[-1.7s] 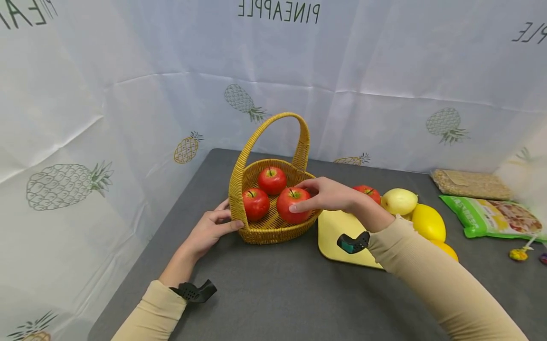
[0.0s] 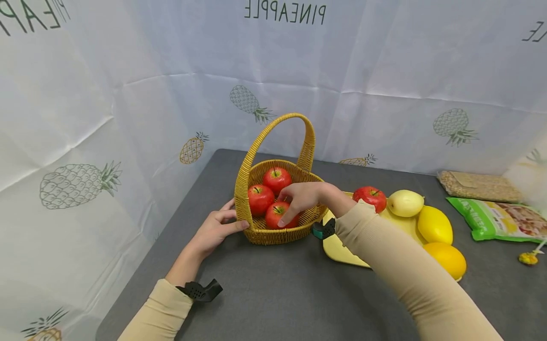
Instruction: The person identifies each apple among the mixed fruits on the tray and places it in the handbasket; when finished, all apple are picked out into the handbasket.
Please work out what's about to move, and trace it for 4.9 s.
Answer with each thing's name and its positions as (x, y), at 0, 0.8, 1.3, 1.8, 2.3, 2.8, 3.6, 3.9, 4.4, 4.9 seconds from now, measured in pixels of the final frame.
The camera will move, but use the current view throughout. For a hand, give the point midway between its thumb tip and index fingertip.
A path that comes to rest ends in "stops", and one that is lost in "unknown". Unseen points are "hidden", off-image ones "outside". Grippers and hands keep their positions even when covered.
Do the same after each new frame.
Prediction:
right hand: (278, 214) (282, 208) (297, 203) (320, 201) (335, 202) (355, 199) (376, 193) (377, 190) (371, 193) (366, 200)

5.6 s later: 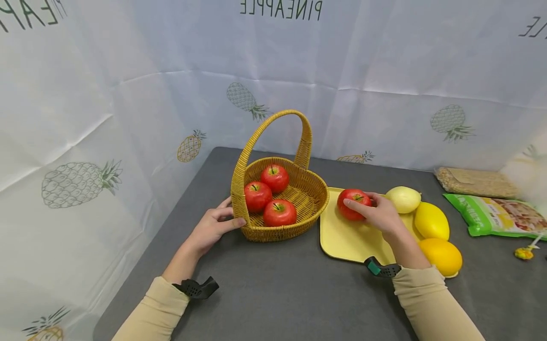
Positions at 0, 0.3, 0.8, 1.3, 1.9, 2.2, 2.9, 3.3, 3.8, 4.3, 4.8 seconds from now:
red apple: (354, 205) (355, 197) (344, 186) (331, 186) (313, 185) (308, 186) (300, 191) (299, 193) stops
right hand: (357, 198) (359, 191) (350, 180) (332, 179) (313, 178) (308, 180) (298, 183) (297, 190) (296, 191) (309, 186) (338, 195)

